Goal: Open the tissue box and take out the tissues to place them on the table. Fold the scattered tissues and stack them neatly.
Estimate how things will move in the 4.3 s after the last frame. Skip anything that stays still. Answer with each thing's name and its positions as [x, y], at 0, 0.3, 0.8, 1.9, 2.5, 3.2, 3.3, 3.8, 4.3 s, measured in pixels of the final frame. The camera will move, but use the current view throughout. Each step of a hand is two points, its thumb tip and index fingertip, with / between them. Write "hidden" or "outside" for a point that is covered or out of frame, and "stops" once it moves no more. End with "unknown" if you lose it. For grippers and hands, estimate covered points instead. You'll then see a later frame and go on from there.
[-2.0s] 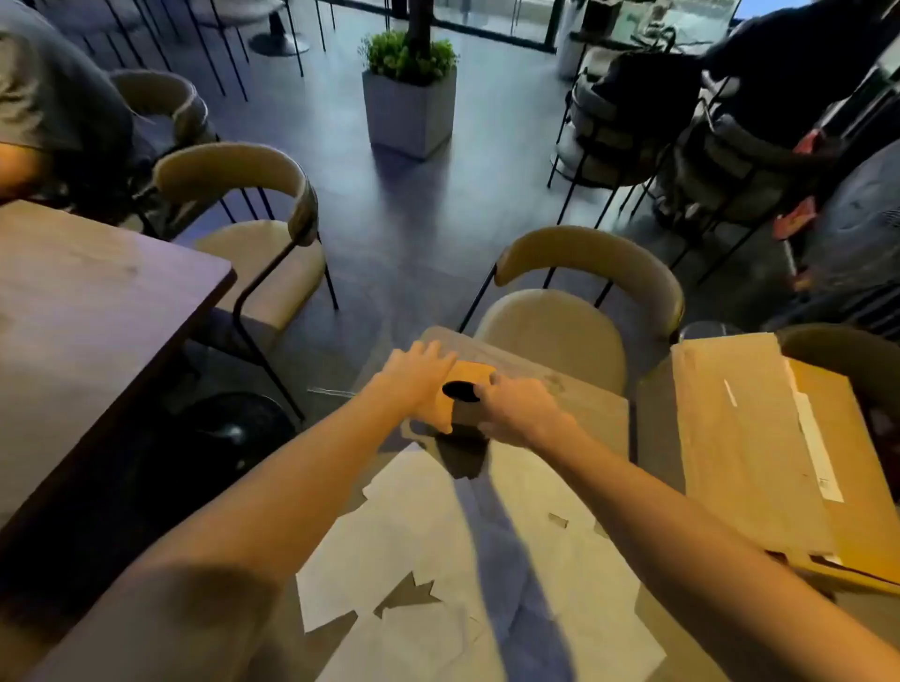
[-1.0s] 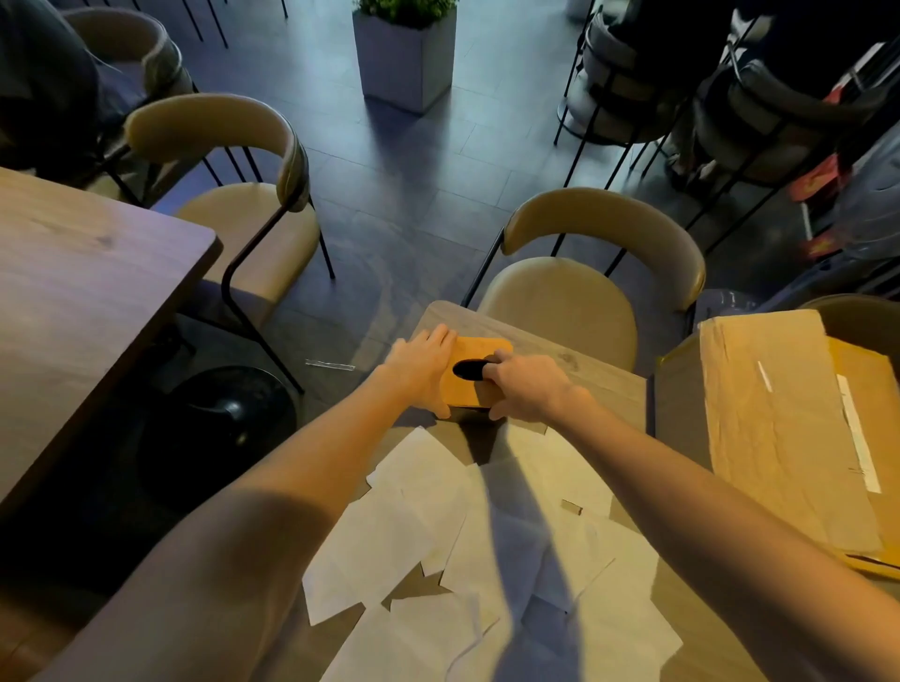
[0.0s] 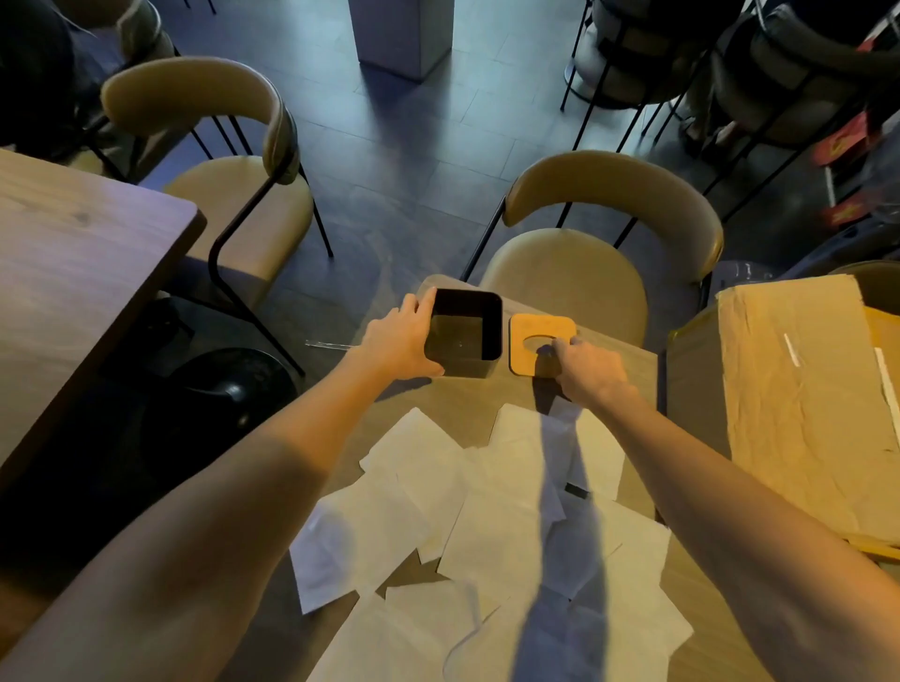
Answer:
white paper tissue: [449, 506] [449, 506] [437, 483] [433, 449] [435, 451] hidden hidden hidden hidden
white paper tissue: [494, 543] [494, 543] [494, 543] [494, 543] [486, 529] [434, 472] [436, 465] stops
left hand: [445, 365]/[435, 291] [434, 386]/[433, 376] [417, 449]/[435, 415] [410, 463]/[406, 398] [475, 482]/[470, 458] [413, 415]/[407, 399] [412, 414]/[407, 397] [415, 417]/[412, 402] [385, 430]/[391, 412]
right hand: [564, 369]/[555, 348] [521, 382]/[527, 367] [465, 483]/[445, 454] [454, 466]/[472, 417] [505, 468]/[498, 458] [469, 421]/[472, 419] [467, 419]/[465, 416] [467, 417]/[467, 408] [456, 434]/[460, 417]

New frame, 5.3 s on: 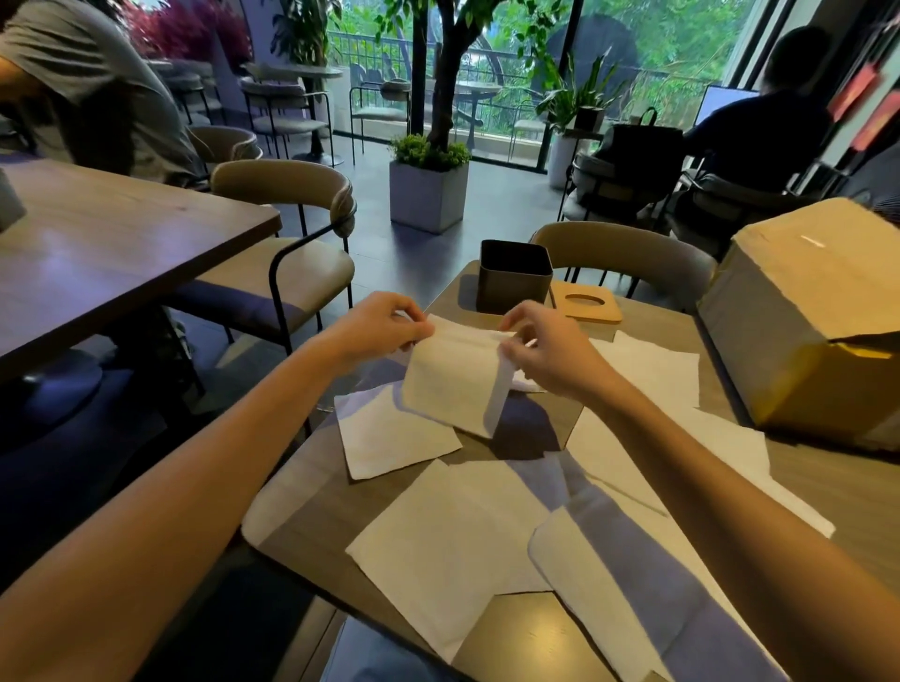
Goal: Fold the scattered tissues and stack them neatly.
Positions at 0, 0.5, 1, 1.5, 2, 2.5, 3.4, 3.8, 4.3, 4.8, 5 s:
white paper tissue: [458, 375] [504, 353] [501, 355] [497, 357] [497, 357] hidden hidden hidden hidden hidden hidden
white paper tissue: [391, 432] [391, 432] [391, 432] [391, 432] [378, 435] [481, 355] [503, 356] stops
white paper tissue: [426, 554] [426, 554] [426, 554] [426, 554] [426, 554] [426, 554] [426, 554] [426, 554] [426, 554] [426, 555] [420, 528]
left hand: [433, 327]/[429, 327] [466, 317]/[463, 320] [467, 324]/[458, 330] [418, 341]/[415, 341] [369, 395]/[366, 381] [447, 323]/[445, 324] [473, 326]/[469, 320] [475, 327]/[468, 308] [475, 400]/[469, 399] [432, 506]/[405, 487] [433, 481]/[417, 465]
right hand: [499, 336]/[498, 322] [530, 318]/[524, 310] [524, 333]/[522, 318] [495, 337]/[490, 320] [407, 373]/[411, 367] [504, 302]/[502, 298] [528, 331]/[524, 317] [527, 331]/[530, 312] [491, 392]/[488, 383] [428, 473]/[423, 463] [431, 446]/[429, 440]

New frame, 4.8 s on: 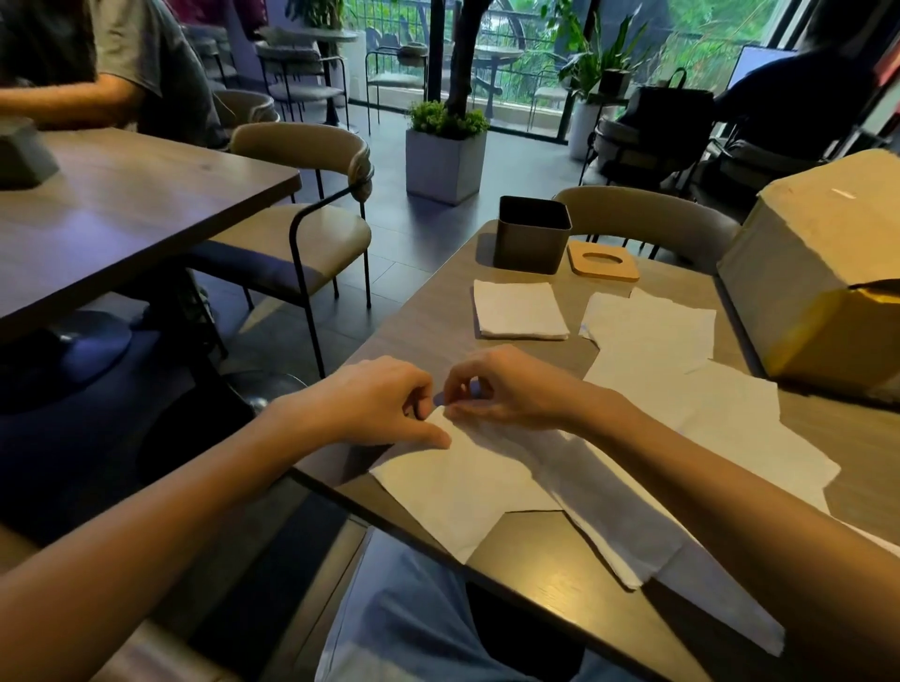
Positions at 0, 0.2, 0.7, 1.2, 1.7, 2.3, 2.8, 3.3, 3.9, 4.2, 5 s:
white paper tissue: [443, 478] [438, 452] [502, 293] [519, 306] [517, 307] [515, 311] [516, 305] [516, 305] hidden hidden hidden
white paper tissue: [517, 471] [517, 471] [517, 471] [517, 471] [517, 471] [517, 471] [517, 471] [511, 448] [524, 328] [526, 300] [517, 311]
left hand: [449, 435]/[424, 419] [450, 412]/[435, 399] [470, 273]/[469, 284] [493, 286]/[481, 271] [490, 286]/[486, 277] [484, 302]/[476, 285] [519, 330]/[508, 327] [486, 405]/[477, 401] [494, 285]/[497, 263] [492, 263]/[492, 249] [490, 279]/[488, 279]
right hand: [445, 407]/[441, 399] [448, 382]/[446, 377] [544, 255]/[551, 247] [544, 281]/[540, 275] [539, 282]/[538, 278] [541, 288]/[547, 289] [542, 330]/[533, 313] [586, 333]/[540, 376] [562, 289]/[553, 279] [556, 264]/[548, 258] [535, 281]/[533, 277]

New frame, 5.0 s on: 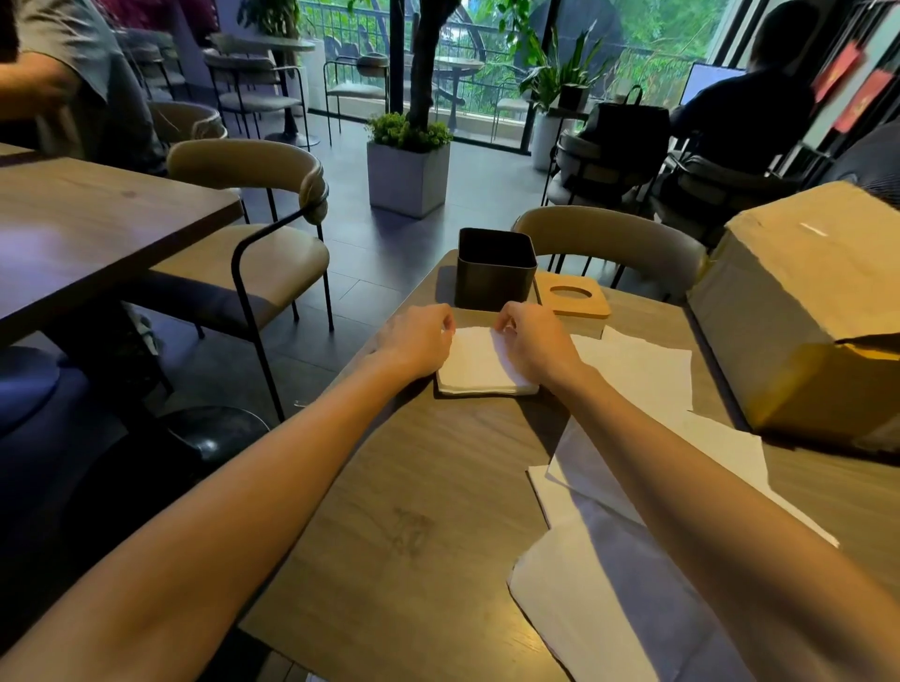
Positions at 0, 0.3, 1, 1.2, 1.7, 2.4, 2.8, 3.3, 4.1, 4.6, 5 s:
white paper tissue: [598, 468] [598, 468] [598, 468] [620, 464] [612, 452] [491, 351] [487, 360] [483, 363] [489, 376] stops
white paper tissue: hidden hidden [631, 424] [631, 424] [631, 424] [631, 424] [631, 424] [631, 424] [631, 424] [675, 422] [678, 427]
left hand: [451, 324]/[449, 324] [450, 329]/[441, 330] [560, 411]/[541, 404] [590, 445]/[553, 429] [576, 426]/[551, 437] [456, 300]/[442, 281] [458, 319]/[450, 297] [454, 328]/[442, 334] [565, 358]/[549, 360] [585, 380]/[561, 359] [571, 364]/[562, 364]
right hand: [501, 325]/[498, 319] [509, 330]/[511, 333] [590, 388]/[572, 373] [591, 400]/[588, 383] [595, 375]/[594, 373] [529, 305]/[529, 297] [509, 321]/[506, 316] [502, 335]/[507, 329] [622, 355]/[616, 348] [632, 369]/[632, 356] [637, 359]/[637, 341]

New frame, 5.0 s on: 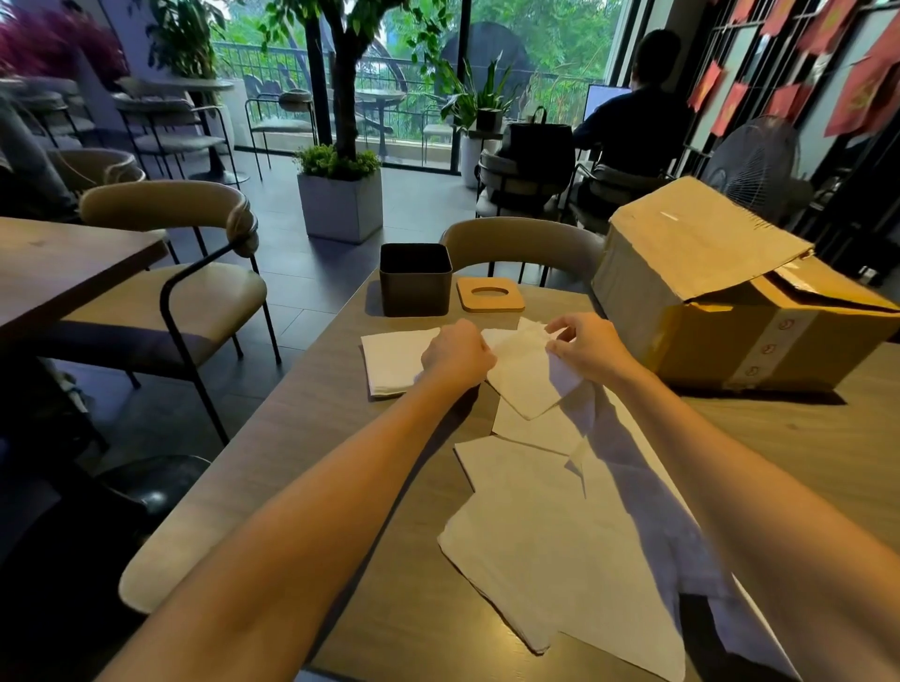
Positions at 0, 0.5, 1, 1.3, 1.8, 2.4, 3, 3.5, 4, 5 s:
white paper tissue: [532, 371] [439, 337] [383, 351] [380, 352] [374, 355] [393, 368] [393, 368] [393, 368] hidden hidden
white paper tissue: [541, 425] [541, 425] [541, 425] [541, 425] [541, 425] [541, 425] [540, 414] [491, 353] [406, 357] [406, 359]
left hand: [490, 352]/[483, 354] [415, 303]/[409, 296] [387, 328]/[380, 316] [381, 333]/[378, 321] [381, 340]/[375, 326] [470, 346]/[463, 346] [523, 394]/[498, 388] [457, 336]/[458, 351] [375, 321]/[368, 314] [383, 335]/[377, 332]
right hand: [546, 341]/[545, 326] [478, 309]/[471, 306] [447, 335]/[443, 329] [440, 339]/[437, 332] [438, 347]/[441, 357] [528, 346]/[526, 345] [526, 380]/[533, 381] [506, 314]/[507, 323] [433, 335]/[438, 322] [443, 345]/[447, 328]

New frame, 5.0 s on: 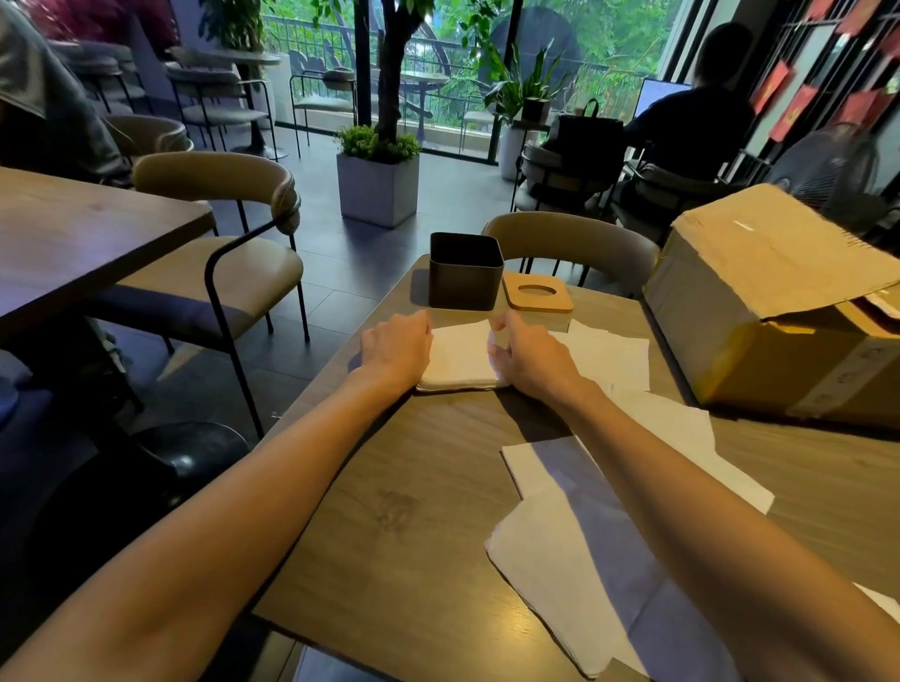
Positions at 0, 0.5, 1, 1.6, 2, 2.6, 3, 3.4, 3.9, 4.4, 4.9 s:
white paper tissue: [564, 358] [564, 358] [573, 366] [560, 346] [504, 331] [452, 351] [459, 354] [468, 357] stops
white paper tissue: [610, 356] [610, 356] [610, 356] [610, 356] [610, 356] [610, 356] [610, 356] [610, 356] [626, 359] [611, 325] [471, 336]
left hand: [431, 326]/[424, 323] [545, 339]/[533, 345] [551, 342]/[538, 339] [540, 326]/[535, 293] [476, 311]/[466, 285] [428, 335]/[423, 316] [427, 338]/[418, 334] [529, 335]/[524, 344] [568, 352]/[561, 350] [542, 321]/[539, 320] [439, 326]/[424, 304]
right hand: [492, 342]/[497, 325] [586, 349]/[592, 347] [581, 358]/[587, 361] [581, 326]/[581, 347] [528, 304]/[532, 298] [480, 322]/[484, 314] [488, 330]/[488, 325] [586, 331]/[586, 333] [624, 363]/[630, 362] [613, 317]/[607, 332] [498, 315]/[505, 315]

